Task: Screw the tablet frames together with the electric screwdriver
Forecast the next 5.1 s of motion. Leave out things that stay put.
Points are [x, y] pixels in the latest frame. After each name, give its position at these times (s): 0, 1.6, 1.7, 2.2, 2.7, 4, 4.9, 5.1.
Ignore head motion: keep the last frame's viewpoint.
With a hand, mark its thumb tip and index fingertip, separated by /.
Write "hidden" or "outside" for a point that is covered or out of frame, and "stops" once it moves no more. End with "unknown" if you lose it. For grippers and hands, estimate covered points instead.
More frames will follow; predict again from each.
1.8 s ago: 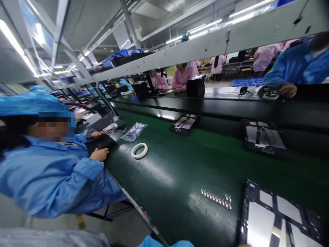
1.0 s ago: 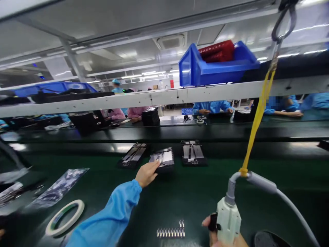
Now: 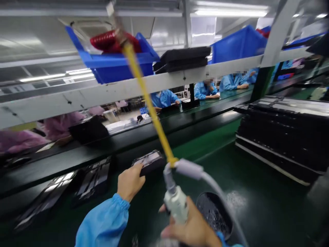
white electric screwdriver: [176, 204] [204, 202] [191, 211] [149, 212] [149, 212] [213, 182] [157, 202] [157, 205]
black tablet frame with silver panels: [149, 163] outside stops
left hand: [139, 175]/[143, 165] outside outside [152, 245]/[151, 242] [151, 241]/[149, 242] [135, 246]/outside outside/[150, 243] [129, 240]/[136, 233]
right hand: [167, 234]/[171, 206] [179, 209]/[187, 193] [166, 223]/[173, 203] [123, 237]/[132, 219] [124, 237]/[133, 224] [194, 189]/[198, 182] [135, 225]/[142, 210] [135, 224]/[142, 210]

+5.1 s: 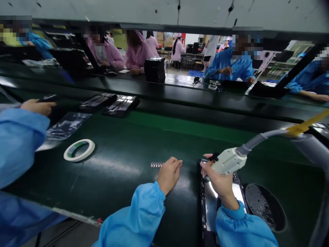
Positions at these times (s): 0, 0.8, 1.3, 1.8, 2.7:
white electric screwdriver: [228, 163] [230, 162] [235, 165] [236, 164] [227, 167]
left hand: [181, 164]/[184, 163] [179, 167]/[186, 165] [202, 186]/[204, 184] [200, 183]/[201, 180] [189, 179]/[199, 176]
right hand: [202, 161]/[206, 156] [203, 162]/[207, 156] [203, 165]/[208, 158] [203, 163]/[207, 159] [199, 166]/[202, 163]

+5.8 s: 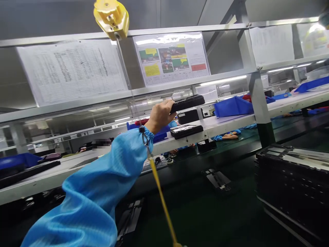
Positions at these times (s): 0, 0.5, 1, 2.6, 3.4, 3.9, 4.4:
black tablet frame with silver panels: [188, 103] [131, 155] outside outside stops
left hand: [173, 113]/[175, 106] [71, 181]/[90, 151] outside outside outside outside outside

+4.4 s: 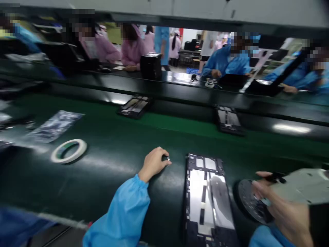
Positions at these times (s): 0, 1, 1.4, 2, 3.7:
white electric screwdriver: [301, 188] [285, 185] [284, 182] [224, 162] [241, 177]
black tablet frame with silver panels: [208, 199] [208, 199] [208, 199] [208, 199] [179, 135]
left hand: [169, 163]/[169, 157] [177, 164]/[176, 168] [186, 183]/[189, 186] [186, 173]/[187, 171] [152, 143]/[158, 129]
right hand: [257, 180]/[266, 179] [252, 174]/[256, 171] [228, 171]/[231, 163] [196, 163]/[199, 157] [229, 202]/[211, 169]

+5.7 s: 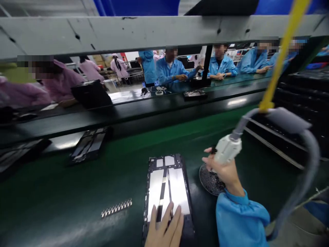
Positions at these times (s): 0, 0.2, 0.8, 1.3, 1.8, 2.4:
white electric screwdriver: [227, 150] [239, 155] [226, 152] [226, 153] [210, 159] [164, 163]
black tablet frame with silver panels: hidden [173, 195] [179, 196] [180, 198] stops
right hand: [203, 158]/[206, 152] [213, 158]/[218, 154] [206, 156]/[209, 152] [205, 156]/[209, 158] [178, 168]/[182, 156] [143, 178]/[147, 167]

